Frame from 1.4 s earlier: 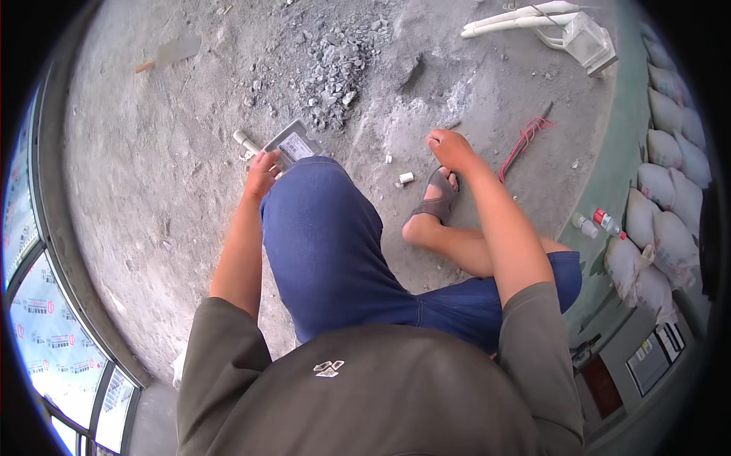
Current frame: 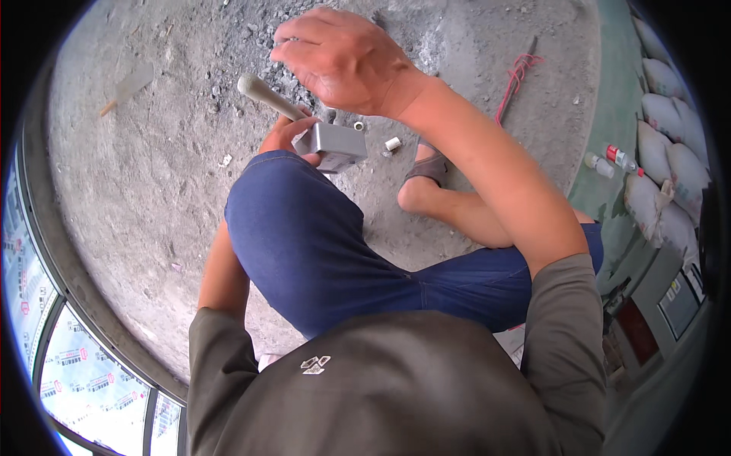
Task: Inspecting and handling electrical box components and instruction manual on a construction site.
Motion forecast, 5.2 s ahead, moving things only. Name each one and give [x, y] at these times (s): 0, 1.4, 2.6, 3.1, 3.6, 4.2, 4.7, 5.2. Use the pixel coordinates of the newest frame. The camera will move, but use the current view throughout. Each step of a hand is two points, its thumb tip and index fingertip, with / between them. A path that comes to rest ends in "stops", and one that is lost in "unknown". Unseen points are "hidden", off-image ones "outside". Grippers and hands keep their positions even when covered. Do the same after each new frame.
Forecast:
gray metal electrical box: [333, 145] [355, 99] [363, 81] [361, 84] [362, 79] [364, 82] [357, 87] [350, 78]
claw hammer: [283, 106] [407, 82] [393, 105] [380, 95] [382, 98] [385, 94] [373, 100] [418, 59]
clear plastic packet with label: [335, 164] hidden [359, 102] [359, 106] [357, 101] [358, 105] [358, 109] [355, 98]
left hand: [319, 157]/[315, 122] [339, 111]/[338, 82] [360, 99]/[358, 67] [360, 101]/[359, 70] [358, 99]/[357, 66] [359, 99]/[357, 68] [360, 102]/[360, 70] [357, 86]/[345, 63]
right hand: [300, 56]/[287, 48] [401, 94]/[397, 89] [374, 98]/[381, 106] [376, 100]/[384, 110] [372, 101]/[376, 109] [380, 100]/[381, 111] [374, 106]/[384, 115] [417, 68]/[432, 74]

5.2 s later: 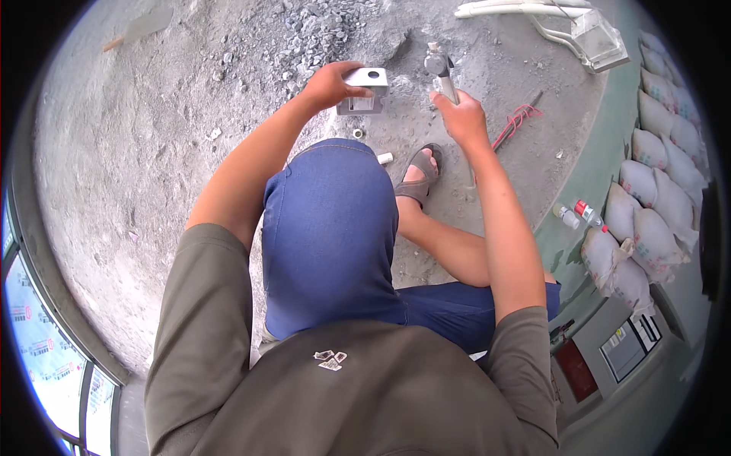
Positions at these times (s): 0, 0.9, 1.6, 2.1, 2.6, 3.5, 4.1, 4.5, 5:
gray metal electrical box: [365, 84] [469, 65] [490, 53] [497, 27] [491, 75] [491, 82] [477, 97] [470, 90] [480, 91]
claw hammer: [449, 91] [463, 193] stops
clear plastic packet with label: [360, 105] [530, 83] [627, 127] [362, 163] [356, 190] stops
white instruction sheet: hidden hidden hidden [493, 33] hidden hidden [477, 112] hidden hidden
left hand: [371, 94]/[364, 68] [483, 37]/[449, 24] outside/[512, 11] outside [489, 8]/[527, 54] [504, 28]/[520, 64] [490, 15]/[513, 57] [479, 25]/[504, 60] [492, 18]/[519, 73]
right hand: [434, 95]/[443, 104] [531, 134]/[534, 79] [554, 95]/[556, 42] [345, 183]/[379, 139] [506, 63]/[542, 68] [525, 69]/[539, 74] [528, 108]/[528, 90] [496, 64]/[520, 68] [500, 76]/[509, 66]

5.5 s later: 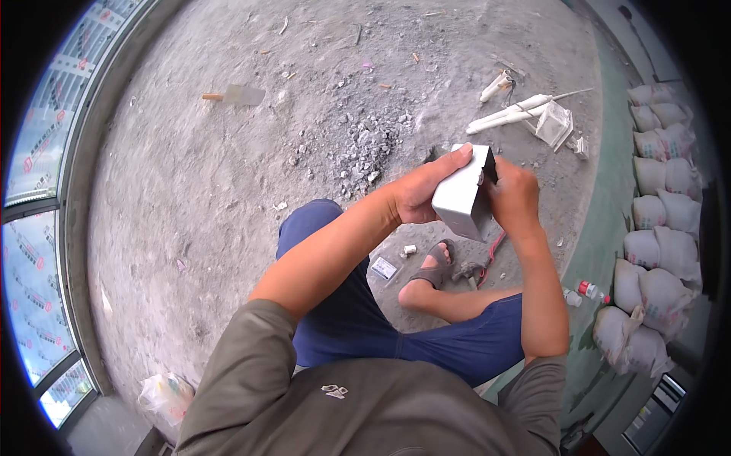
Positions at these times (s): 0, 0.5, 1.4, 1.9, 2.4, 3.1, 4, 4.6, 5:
gray metal electrical box: [465, 190] [470, 184] [475, 192] [479, 194] [474, 191] [466, 184] [347, 106] [280, 117] [297, 194]
left hand: [464, 145]/[482, 174] [469, 143]/[487, 170] [474, 142]/[490, 175] [476, 141]/[495, 174] [470, 140]/[490, 170] [455, 133]/[482, 166] [371, 128]/[343, 81] [250, 95]/[281, 90] [260, 185]/[298, 175]
right hand: [478, 179]/[481, 169] [477, 165]/[480, 158] [481, 175]/[486, 165] [479, 174]/[482, 165] [483, 172]/[484, 158] [488, 180]/[476, 166] [441, 131]/[439, 115] [445, 150]/[444, 135] [411, 214]/[413, 206]

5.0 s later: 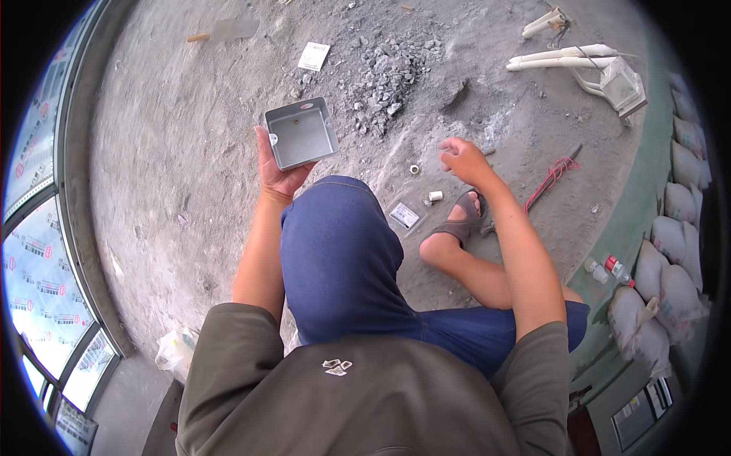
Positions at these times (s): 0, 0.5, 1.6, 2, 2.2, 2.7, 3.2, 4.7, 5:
gray metal electrical box: [300, 133] [385, 152] [512, 215] [431, 168] [385, 150] [362, 177] [380, 194] [389, 199] [389, 199]
white conduit connector sleeve: [435, 196] [435, 196] [435, 196] [435, 196] [435, 196] [428, 197] [436, 195] [382, 166] [378, 166]
left hand: [252, 127]/[301, 110] [349, 125]/[375, 125] [369, 125]/[371, 123] [419, 146]/[420, 142] [376, 153]/[380, 130] [341, 170]/[344, 157] [366, 178]/[371, 170] [387, 166]/[387, 159] [381, 165]/[381, 164]
right hand: [440, 156]/[443, 147] [402, 165]/[407, 144] [527, 233]/[521, 219] [445, 184]/[443, 178] [446, 173]/[443, 171] [429, 199]/[431, 189] [434, 200]/[434, 189] [401, 176]/[403, 168] [414, 177]/[414, 166]

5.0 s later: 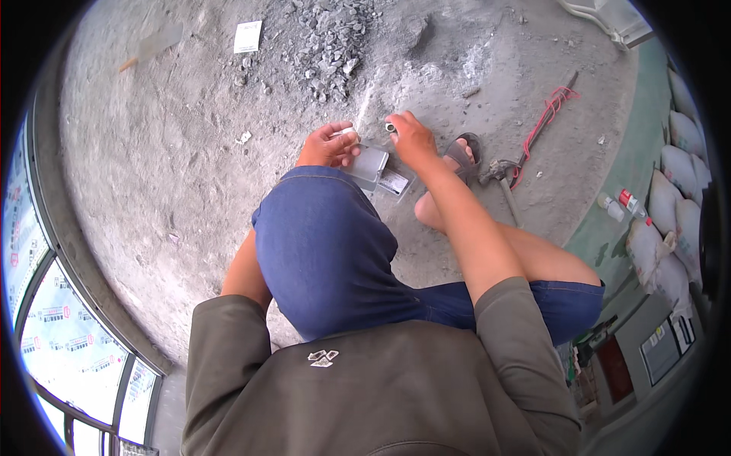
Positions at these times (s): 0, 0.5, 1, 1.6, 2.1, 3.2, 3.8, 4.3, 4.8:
gray metal electrical box: [368, 165] [368, 165] [368, 165] [366, 159] [362, 154] [402, 5] [389, 2] [407, 10] [384, 16]
white conduit connector sleeve: [347, 133] [362, 133] [364, 135] [409, 140] hidden [531, 84] [541, 40] [520, 11] [481, 33]
white threaded connector ring: [391, 128] [382, 128] [373, 132] hidden hidden [444, 8] outside [456, 14] hidden
left hand: [350, 131]/[352, 128] [358, 131]/[366, 129] [358, 131]/[367, 131] [363, 160]/[364, 158] [367, 153]/[369, 152] [404, 32]/[425, 7] [393, 15]/[418, 14] [417, 26]/[440, 29] [431, 42]/[436, 57]
right hand: [393, 134]/[390, 121] [381, 133]/[384, 122] [369, 136]/[361, 121] [397, 145]/[399, 144] [378, 158]/[386, 144] [442, 81]/[485, 10] [497, 37]/outside [511, 36]/outside [495, 51]/[481, 7]

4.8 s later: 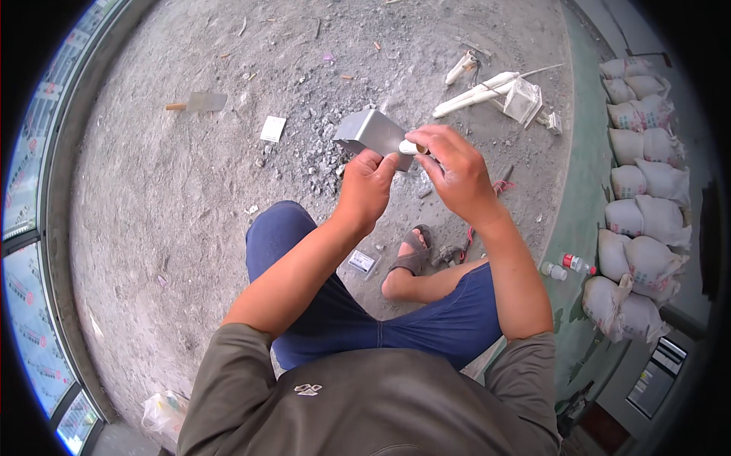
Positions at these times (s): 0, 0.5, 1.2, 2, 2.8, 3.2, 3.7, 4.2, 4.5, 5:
gray metal electrical box: [372, 138] [372, 136] [369, 137] [369, 136] [347, 134] [354, 154] [365, 152] [378, 146] [370, 148] [375, 143]
white conduit connector sleeve: [411, 148] [411, 154] [410, 157] [409, 159] [417, 210] [424, 198] [436, 177] [455, 142] [420, 154] [416, 159]
white threaded connector ring: hidden hidden hidden hidden [371, 131] [375, 154] [386, 154] [406, 153] [404, 157] hidden
left hand: [394, 154]/[397, 163] [395, 156]/[395, 168] [395, 158]/[397, 168] [395, 157]/[395, 170] [362, 142]/[367, 145] [362, 165]/[369, 167] [372, 163]/[379, 165] [395, 158]/[400, 164] [396, 162]/[400, 170] [401, 162]/[402, 174]
right hand: [423, 156]/[415, 135] [412, 165]/[420, 147] [416, 167]/[419, 151] [412, 159]/[429, 156] [429, 190]/[432, 183] [422, 215]/[430, 210] [438, 209]/[445, 207] [458, 147]/[450, 128] [427, 164]/[424, 138] [424, 169]/[422, 149]

